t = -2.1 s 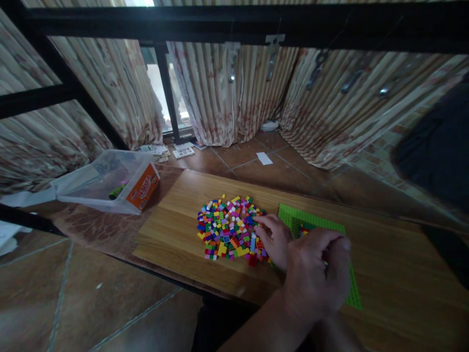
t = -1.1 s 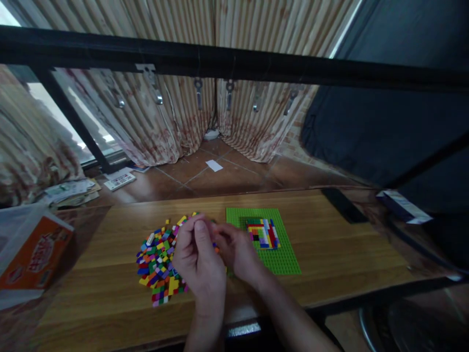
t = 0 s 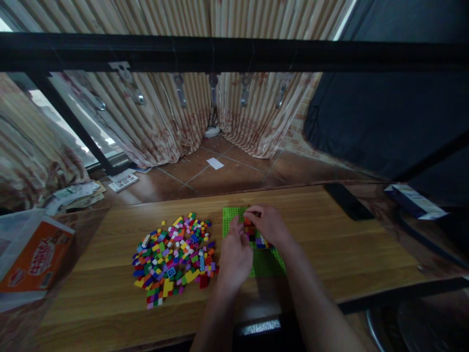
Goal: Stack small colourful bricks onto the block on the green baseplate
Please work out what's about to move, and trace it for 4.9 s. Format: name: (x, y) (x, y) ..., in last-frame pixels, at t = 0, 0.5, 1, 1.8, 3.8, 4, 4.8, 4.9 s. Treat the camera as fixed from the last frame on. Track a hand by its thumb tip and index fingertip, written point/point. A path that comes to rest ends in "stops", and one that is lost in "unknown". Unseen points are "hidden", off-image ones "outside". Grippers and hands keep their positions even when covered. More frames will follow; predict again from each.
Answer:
small red brick: (204, 281) (204, 281) (204, 281) (204, 281) (204, 281) (216, 266) (254, 221) (253, 223)
left hand: (244, 233)/(243, 217) (244, 236)/(237, 216) (245, 239)/(236, 218) (251, 241)/(237, 218) (213, 230)/(214, 220) (186, 222)/(183, 216) (245, 232)/(240, 220) (249, 234)/(241, 219)
right hand: (247, 212)/(244, 216) (248, 224)/(245, 221) stops

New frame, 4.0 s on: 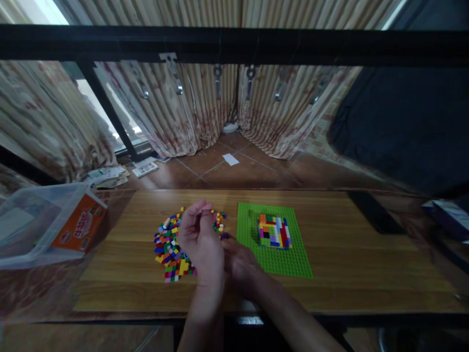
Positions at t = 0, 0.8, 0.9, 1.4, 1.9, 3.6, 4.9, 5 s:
small red brick: (228, 256) (269, 217) stops
left hand: (209, 209)/(206, 203) (261, 226)/(256, 214) (265, 229)/(257, 214) (269, 233)/(262, 216) (269, 234)/(258, 213) (283, 239)/(288, 221) (277, 236)/(290, 223) (278, 236)/(290, 223)

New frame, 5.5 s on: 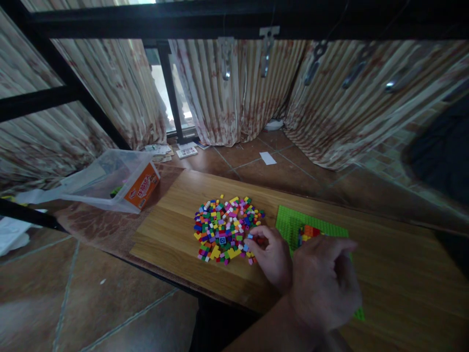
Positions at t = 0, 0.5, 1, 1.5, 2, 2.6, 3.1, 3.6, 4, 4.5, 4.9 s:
long light blue brick: (251, 237) (286, 232) (323, 228) (321, 234) stops
long white brick: (211, 203) (211, 203) (211, 203) (211, 203) (211, 203) (211, 203) (211, 203) (216, 201) (221, 199) (226, 197) (315, 240)
left hand: (343, 255)/(366, 247) (299, 220)/(305, 211) (309, 236)/(300, 217) (313, 243)/(305, 221) (310, 245)/(302, 221) (313, 249)/(309, 222) (308, 247)/(300, 217) (258, 211)/(256, 197) (204, 205)/(199, 204) (223, 201)/(220, 203) (311, 241)/(308, 251)
right hand: (249, 238)/(250, 237) (289, 226)/(280, 221) (335, 233)/(332, 234) (321, 244)/(318, 237) (329, 235)/(322, 227) (321, 236)/(319, 229) (339, 233)/(329, 226) (301, 259)/(307, 226) (311, 258)/(305, 229) (341, 234)/(337, 219) (322, 244)/(316, 233)

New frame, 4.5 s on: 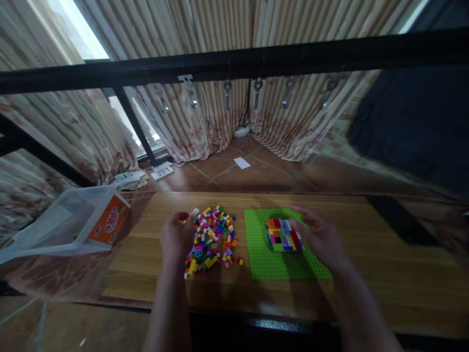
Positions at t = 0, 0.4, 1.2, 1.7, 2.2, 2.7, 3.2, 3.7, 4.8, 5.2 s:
long white brick: (195, 212) (274, 231) stops
left hand: (193, 217)/(192, 220) (270, 234)/(270, 243) (269, 229)/(273, 231) (270, 229)/(273, 231) (270, 228)/(272, 230) (269, 228)/(271, 230) (234, 214)/(238, 213) (206, 215)/(208, 209) (204, 222)/(212, 212) (207, 222)/(210, 213)
right hand: (291, 221)/(288, 209) (279, 234)/(273, 226) (280, 230)/(276, 227) (286, 224)/(284, 217) (285, 224)/(282, 219) (284, 224)/(280, 218) (285, 224)/(281, 220) (281, 225)/(279, 220) stops

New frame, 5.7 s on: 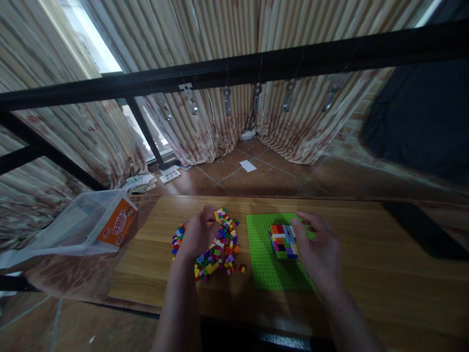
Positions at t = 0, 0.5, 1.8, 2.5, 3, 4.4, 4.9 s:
long yellow brick: (217, 216) (255, 232) (236, 226) (245, 227) (277, 238) (279, 236) (280, 242)
left hand: (217, 224)/(219, 212) (262, 237)/(260, 233) (242, 225)/(237, 227) (246, 232)/(241, 228) (274, 241)/(278, 242) (275, 239)/(275, 240) (241, 217)/(239, 220)
right hand: (294, 221)/(292, 217) (260, 231)/(260, 230) (245, 233)/(245, 238) (243, 247)/(235, 252) (302, 223)/(298, 225) (284, 233)/(290, 226) (302, 221)/(298, 223)

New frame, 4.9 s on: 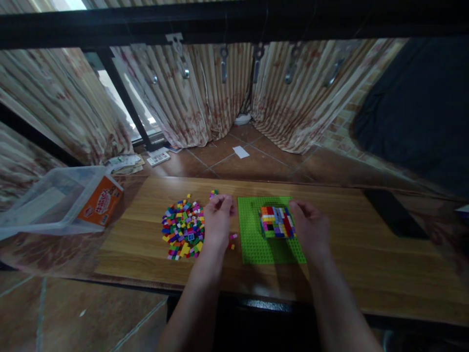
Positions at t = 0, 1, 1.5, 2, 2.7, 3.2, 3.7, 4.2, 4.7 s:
long yellow brick: hidden (200, 247) (209, 234) (218, 220) (236, 219) (243, 212) (232, 220) (238, 217) (256, 213)
left hand: (233, 197)/(232, 201) (161, 198)/(159, 198) (153, 200)/(152, 201) (193, 200)/(196, 202) (239, 213)/(234, 220) (222, 217)/(223, 217) (197, 227)/(204, 221) (222, 220)/(226, 210) (254, 216)/(254, 221)
right hand: (292, 203)/(288, 205) (210, 251)/(200, 247) (207, 249)/(204, 246) (224, 220)/(222, 230) (237, 212)/(235, 219) (244, 209)/(244, 211) (237, 222)/(239, 218) (240, 220)/(239, 214) (258, 216)/(254, 211)

